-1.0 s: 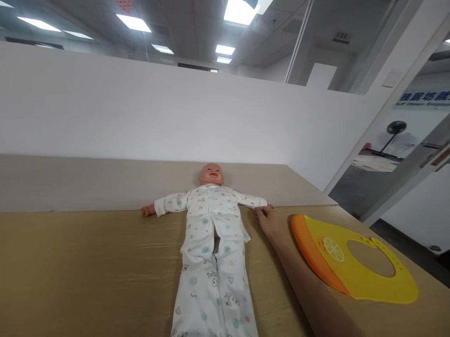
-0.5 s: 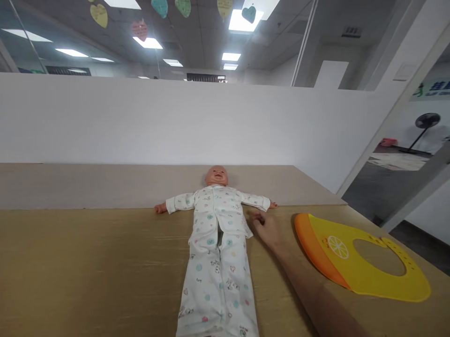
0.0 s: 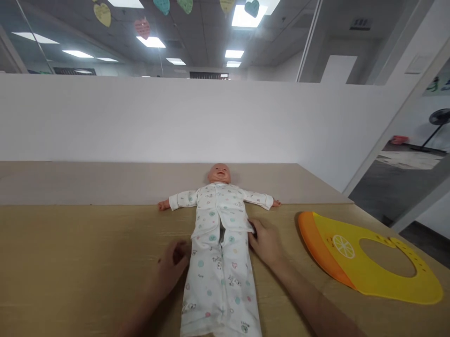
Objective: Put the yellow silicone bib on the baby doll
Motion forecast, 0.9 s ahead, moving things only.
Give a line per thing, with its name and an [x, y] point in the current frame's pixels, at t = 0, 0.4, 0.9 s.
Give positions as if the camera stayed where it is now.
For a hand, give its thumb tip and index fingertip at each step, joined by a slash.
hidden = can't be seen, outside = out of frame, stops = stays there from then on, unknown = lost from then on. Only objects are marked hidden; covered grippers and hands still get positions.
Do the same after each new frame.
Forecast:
left hand: [185, 258]/[187, 251] [194, 237]/[196, 233] [190, 238]/[193, 232]

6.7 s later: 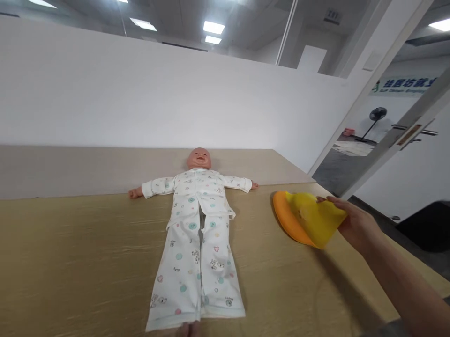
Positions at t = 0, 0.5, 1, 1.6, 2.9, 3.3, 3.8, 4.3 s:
yellow silicone bib with orange pocket: [309, 219] [305, 285] [245, 265] [203, 173] [202, 187] [203, 189] stops
right hand: [334, 202]/[327, 200] [348, 213]/[348, 206] [289, 205]/[291, 164] [229, 141]/[227, 118] unknown

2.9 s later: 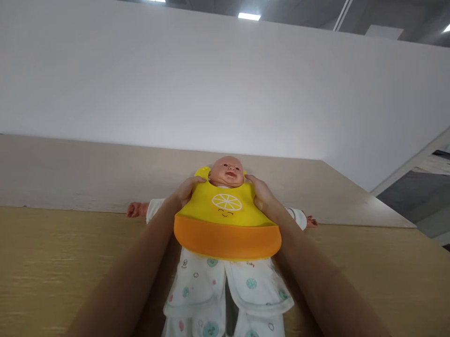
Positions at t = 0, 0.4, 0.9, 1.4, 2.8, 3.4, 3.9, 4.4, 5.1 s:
yellow silicone bib with orange pocket: [226, 215] [228, 219] [227, 221] [227, 224] stops
baby doll in white pajamas: [226, 267] [228, 274] [227, 275] [226, 282] [226, 282] [227, 283] stops
left hand: [206, 183]/[214, 184] [203, 180]/[214, 178] [206, 177]/[216, 174] [206, 181]/[217, 177] [212, 189]/[216, 183] [205, 191]/[209, 172] [206, 192]/[210, 169] [205, 188]/[204, 167] [202, 176]/[202, 177]

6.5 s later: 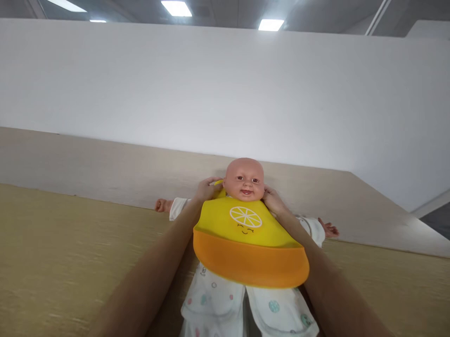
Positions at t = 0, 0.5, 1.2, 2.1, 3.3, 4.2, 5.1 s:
yellow silicone bib with orange pocket: [247, 233] [250, 233] [253, 234] [254, 237] stops
baby doll in white pajamas: [247, 289] [250, 290] [254, 292] [255, 297] [252, 299] stops
left hand: [228, 184]/[223, 181] [225, 184]/[224, 177] [227, 185]/[227, 179] [227, 182]/[232, 182] [225, 181]/[225, 187] [223, 199]/[213, 199] [221, 186]/[219, 188]

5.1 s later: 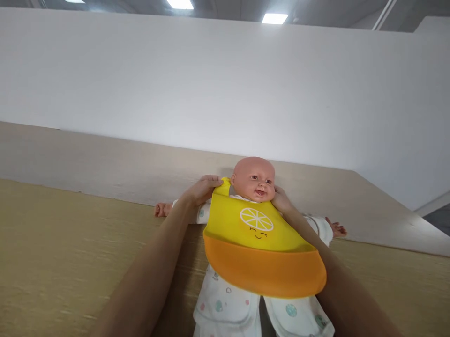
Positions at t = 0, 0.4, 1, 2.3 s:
yellow silicone bib with orange pocket: [259, 239] [259, 239] [255, 238] [247, 233]
baby doll in white pajamas: [259, 300] [259, 300] [255, 297] [247, 288]

